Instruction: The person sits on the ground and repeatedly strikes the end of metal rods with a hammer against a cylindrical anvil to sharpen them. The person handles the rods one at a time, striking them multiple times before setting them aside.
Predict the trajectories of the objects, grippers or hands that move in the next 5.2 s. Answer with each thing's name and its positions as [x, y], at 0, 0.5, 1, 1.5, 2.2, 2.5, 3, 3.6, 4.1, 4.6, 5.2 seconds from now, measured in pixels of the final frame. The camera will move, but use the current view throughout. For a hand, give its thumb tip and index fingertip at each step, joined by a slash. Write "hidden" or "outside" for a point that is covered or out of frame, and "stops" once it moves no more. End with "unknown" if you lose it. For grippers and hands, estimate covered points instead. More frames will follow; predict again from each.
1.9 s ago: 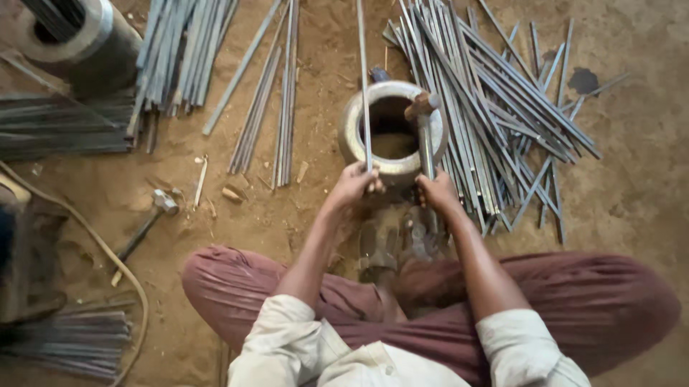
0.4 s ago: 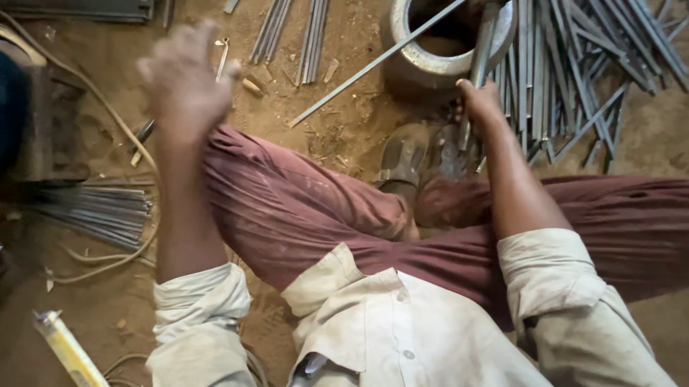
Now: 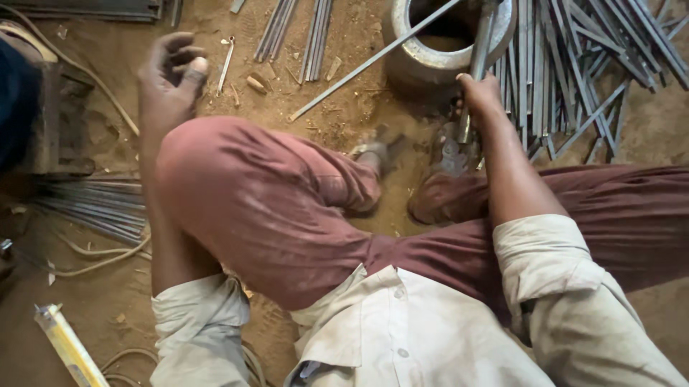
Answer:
thin square metal rod: [385, 51] [385, 51] [385, 51] [427, 22] [447, 64] [438, 60] [461, 61] [455, 85] [391, 33] [370, 45] [373, 58]
metal-handled hammer with rusty head: [481, 48] [481, 46] [495, 43] [487, 58] [493, 33] [495, 32] [490, 62] [495, 56] [499, 52] [503, 32] outside
left hand: [206, 59]/[195, 36] [206, 94]/[218, 69] [312, 86]/[310, 61] [325, 82]/[318, 80] [405, 140]/[413, 137] [393, 131]/[401, 126] [432, 100]/[452, 98] [423, 80]/[452, 82] [314, 81]/[320, 92] [264, 104]/[252, 118] [268, 113]/[256, 127]
right hand: [459, 76]/[465, 77] [459, 71]/[464, 71] [469, 80]/[474, 84] [464, 88]/[468, 97] [468, 71]/[471, 79] [469, 70]/[472, 78] [466, 79]/[470, 82] [479, 84]/[484, 87] [476, 72]/[482, 74] [483, 54]/[486, 60] outside

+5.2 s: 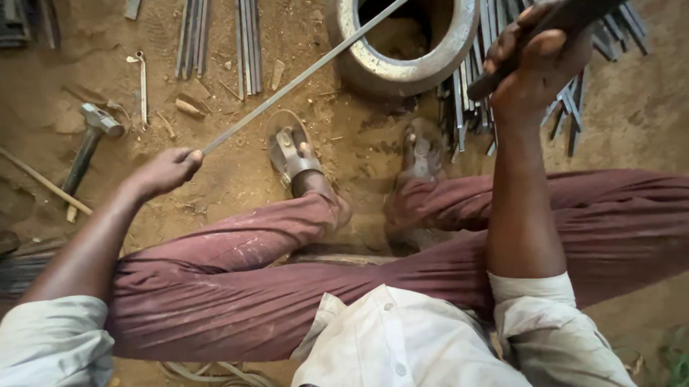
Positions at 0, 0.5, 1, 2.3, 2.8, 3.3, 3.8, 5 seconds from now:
thin square metal rod: [312, 70] [309, 56] [306, 55] [317, 58] [324, 44] [399, 39] [436, 16] [391, 27]
metal-handled hammer with rusty head: [571, 19] [479, 10] [491, 8] [453, 36] [470, 31] [470, 39] [610, 6] [507, 17]
left hand: [200, 157]/[189, 174] [202, 147]/[189, 166] [205, 147]/[193, 167] [229, 141]/[217, 165] [234, 127]/[234, 144] [391, 147]/[394, 140] [391, 23]/outside [314, 139]/[315, 145]
right hand: [560, 52]/[539, 24] [469, 35]/[468, 55] [474, 19]/[470, 30] [450, 52]/[445, 70] [464, 55]/[454, 75] [472, 50]/[457, 73] [603, 28]/[565, 47] [504, 38]/[476, 59]

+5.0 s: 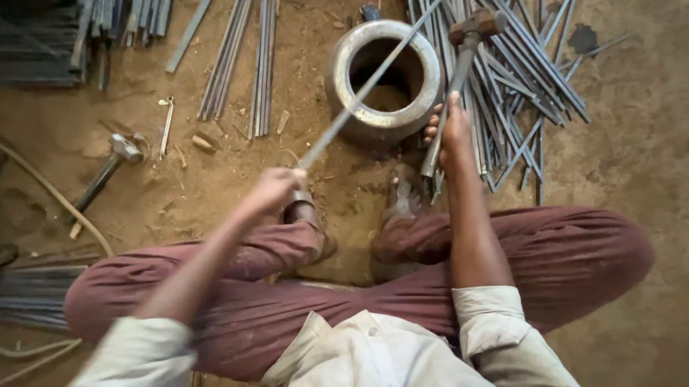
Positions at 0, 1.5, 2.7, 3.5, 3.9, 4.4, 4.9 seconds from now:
thin square metal rod: [368, 86] [311, 113] [311, 121] [318, 127] [318, 119] [326, 130] [323, 128]
metal-handled hammer with rusty head: [460, 81] [476, 65] [553, 53] [487, 47] [461, 71] [479, 64] [482, 66]
left hand: [304, 174]/[305, 180] [206, 184]/[195, 189] [210, 190]/[200, 193] [211, 192]/[205, 196] [211, 185]/[205, 189] [220, 196]/[209, 211] [213, 191]/[206, 203]
right hand: [459, 95]/[439, 112] [470, 71]/[457, 76] [603, 43]/[576, 37] [480, 56]/[472, 74] [458, 98]/[461, 105] [476, 78]/[462, 100] [483, 73]/[467, 94]

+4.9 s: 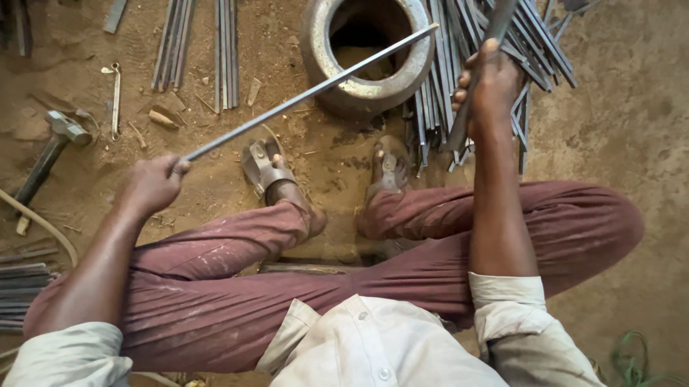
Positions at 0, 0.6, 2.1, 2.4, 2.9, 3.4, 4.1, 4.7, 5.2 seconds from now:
thin square metal rod: [309, 94] [295, 76] [285, 89] [329, 73] [314, 57] [359, 45] [396, 65] [403, 89] [407, 122]
metal-handled hammer with rusty head: [496, 30] [454, 64] [420, 68] [470, 42] [438, 39] [432, 47] [428, 80] [431, 88] [431, 110]
left hand: [186, 166]/[178, 179] [172, 148]/[157, 155] [207, 135]/[197, 141] [235, 122]/[228, 124] [273, 100]/[269, 103] [329, 97]/[322, 100] [389, 100]/[402, 103] [395, 94]/[418, 99] [400, 92]/[415, 100]
right hand: [497, 39]/[475, 61] [457, 73]/[454, 95] [410, 94]/[413, 104] [444, 92]/[437, 98] [425, 92]/[420, 99] [425, 86]/[416, 104] [423, 103]/[418, 119] [427, 103]/[417, 115] [427, 100]/[418, 113]

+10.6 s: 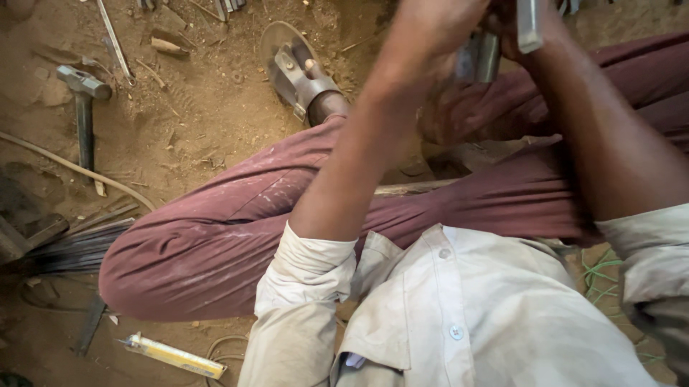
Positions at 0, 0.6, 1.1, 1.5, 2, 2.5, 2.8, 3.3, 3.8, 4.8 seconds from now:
thin square metal rod: [529, 19] outside outside outside outside outside outside stops
metal-handled hammer with rusty head: [488, 52] outside outside outside outside outside outside outside outside outside
left hand: outside [388, 2]/[376, 11] outside outside/[357, 23] [351, 25]/[347, 42] [404, 40]/[381, 16] [525, 109]/[516, 72] [564, 96]/[552, 47] [598, 95]/[585, 39] [580, 83]/[571, 13]

